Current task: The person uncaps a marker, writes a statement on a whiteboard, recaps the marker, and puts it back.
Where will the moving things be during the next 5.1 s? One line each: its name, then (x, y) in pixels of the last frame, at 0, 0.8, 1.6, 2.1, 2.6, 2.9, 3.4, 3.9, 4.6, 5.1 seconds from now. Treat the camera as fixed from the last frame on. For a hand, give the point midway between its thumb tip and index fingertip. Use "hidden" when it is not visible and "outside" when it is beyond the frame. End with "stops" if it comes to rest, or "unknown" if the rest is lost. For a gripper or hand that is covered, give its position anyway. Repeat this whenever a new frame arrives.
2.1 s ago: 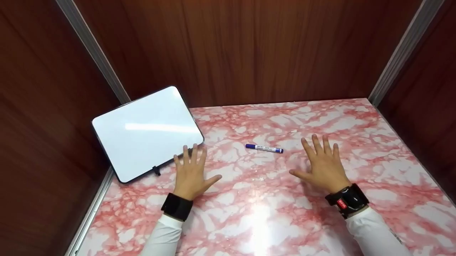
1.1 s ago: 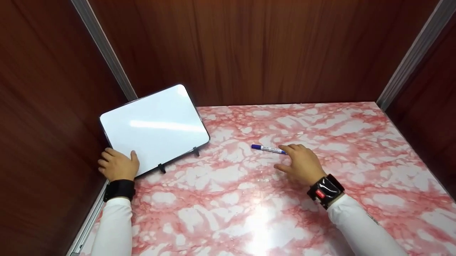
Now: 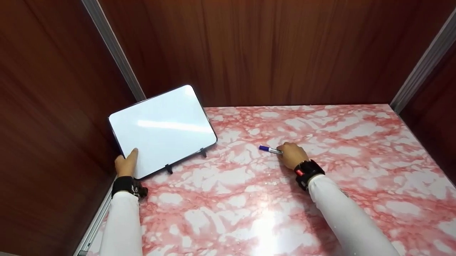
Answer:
black-framed whiteboard: (163, 132) (167, 132) (211, 130) (246, 134) (274, 146) (287, 152) (294, 162) stops
blue and white marker: (276, 151) (280, 151) (305, 145) (318, 144) (314, 157) (303, 171) (299, 188) (297, 191) (293, 192) (291, 197)
blue marker cap: (264, 148) (271, 143) (296, 136) (309, 133) (302, 146) (291, 160) (284, 178) (283, 182) (279, 186) (279, 195)
left hand: (133, 149) (139, 146) (181, 141) (214, 141) (238, 149) (247, 155) (252, 163) (249, 163) (281, 182) (279, 196)
right hand: (282, 152) (287, 153) (307, 146) (319, 146) (313, 160) (304, 175) (299, 192) (299, 195) (296, 194) (293, 197)

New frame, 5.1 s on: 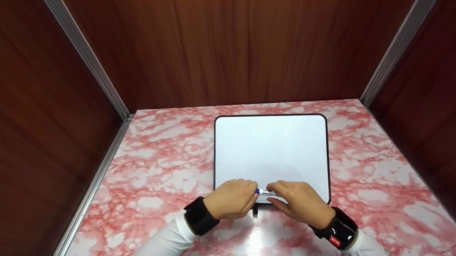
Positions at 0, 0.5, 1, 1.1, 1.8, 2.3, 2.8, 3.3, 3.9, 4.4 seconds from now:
blue and white marker: (268, 193) (266, 197) (267, 199) (276, 199) (289, 182) (286, 184) (283, 183) (284, 192) (285, 192) (286, 188)
blue marker cap: (256, 191) (256, 195) (250, 194) (242, 189) (201, 160) (192, 163) (190, 172) (191, 175) stops
left hand: (257, 193) (255, 196) (250, 194) (244, 190) (206, 160) (198, 161) (193, 172) (193, 176) (194, 163) (218, 162)
right hand: (271, 192) (269, 197) (271, 200) (274, 199) (289, 180) (288, 182) (283, 188) (282, 189) (285, 190) (281, 186)

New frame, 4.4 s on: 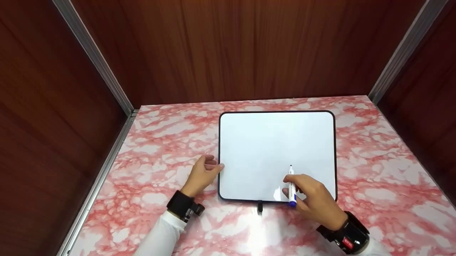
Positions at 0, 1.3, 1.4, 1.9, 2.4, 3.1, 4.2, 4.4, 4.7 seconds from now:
blue and white marker: (292, 186) (277, 176) (273, 174) (257, 160) (248, 150) (246, 144) (243, 142) stops
left hand: (222, 159) (236, 168) stops
right hand: (287, 184) (270, 170) (265, 168) (249, 154) (241, 143) (241, 139) (239, 136) (238, 138) (238, 141)

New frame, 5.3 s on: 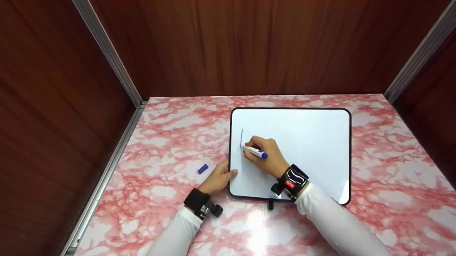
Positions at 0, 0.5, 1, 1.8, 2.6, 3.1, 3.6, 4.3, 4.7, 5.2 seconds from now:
blue and white marker: (254, 151) (254, 157) (255, 147) (259, 147) (263, 146) (264, 141) (265, 139) (264, 144) (264, 150) (263, 156)
right hand: (249, 147) (248, 153) (250, 142) (254, 142) (258, 141) (259, 135) (260, 133) (259, 139) (258, 145) (258, 151)

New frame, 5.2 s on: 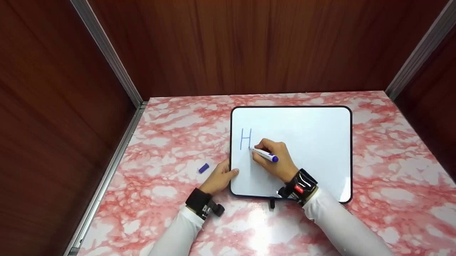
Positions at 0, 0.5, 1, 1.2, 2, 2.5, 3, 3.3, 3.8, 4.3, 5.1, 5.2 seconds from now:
blue and white marker: (264, 154) (264, 156) (265, 155) (267, 153) (268, 150) (272, 151) (275, 148) (273, 147) (267, 147) (267, 153) (273, 155) (274, 155)
right hand: (258, 150) (258, 152) (259, 151) (260, 147) (262, 145) (267, 146) (270, 143) (268, 141) (263, 142) (263, 148) (267, 151) (269, 151)

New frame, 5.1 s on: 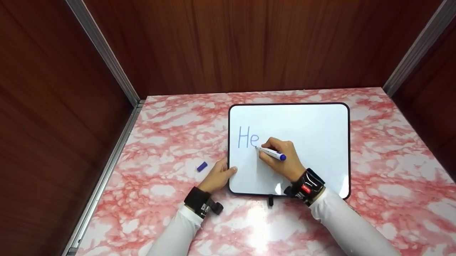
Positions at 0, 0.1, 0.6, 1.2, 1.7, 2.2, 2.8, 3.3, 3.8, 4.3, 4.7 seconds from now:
blue and white marker: (271, 153) (272, 153) (274, 152) (277, 150) (278, 137) (277, 138) (276, 143) (275, 148) (277, 152) stops
right hand: (265, 149) (267, 148) (268, 148) (270, 143) (272, 130) (272, 131) (271, 137) (270, 143) (272, 148) stops

